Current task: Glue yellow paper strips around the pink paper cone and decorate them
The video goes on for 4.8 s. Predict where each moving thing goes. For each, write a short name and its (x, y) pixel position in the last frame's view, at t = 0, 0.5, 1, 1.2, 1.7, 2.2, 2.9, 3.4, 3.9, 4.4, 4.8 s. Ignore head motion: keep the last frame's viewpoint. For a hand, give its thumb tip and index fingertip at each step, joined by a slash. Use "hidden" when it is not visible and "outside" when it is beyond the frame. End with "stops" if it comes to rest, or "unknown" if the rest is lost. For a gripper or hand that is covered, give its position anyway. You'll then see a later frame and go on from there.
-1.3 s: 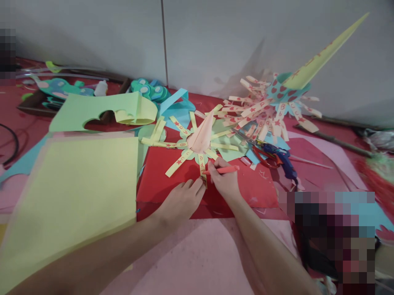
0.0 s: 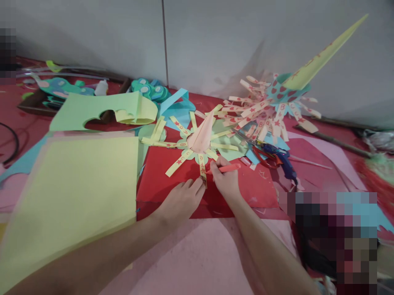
red marker pen: (223, 170) (223, 169) (222, 169) (223, 168) (225, 168) (223, 169) (225, 168) (225, 168) (224, 169) (223, 169) (231, 166)
right hand: (213, 162)/(220, 172) (209, 161)/(216, 173) (207, 161)/(214, 173) (210, 160)/(217, 172) (212, 160)/(220, 171) (209, 161)/(216, 172) (213, 160)/(220, 171) (211, 159)/(218, 171) (210, 161)/(218, 172) (210, 161)/(219, 173) (219, 155)/(223, 167)

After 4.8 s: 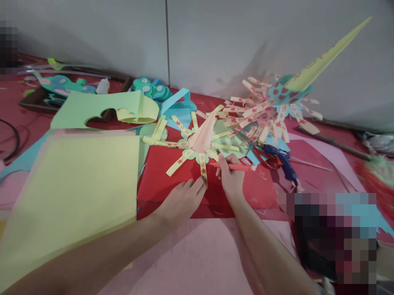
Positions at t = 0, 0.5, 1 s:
right hand: (220, 155)/(224, 167) (227, 154)/(219, 157) (210, 160)/(219, 173)

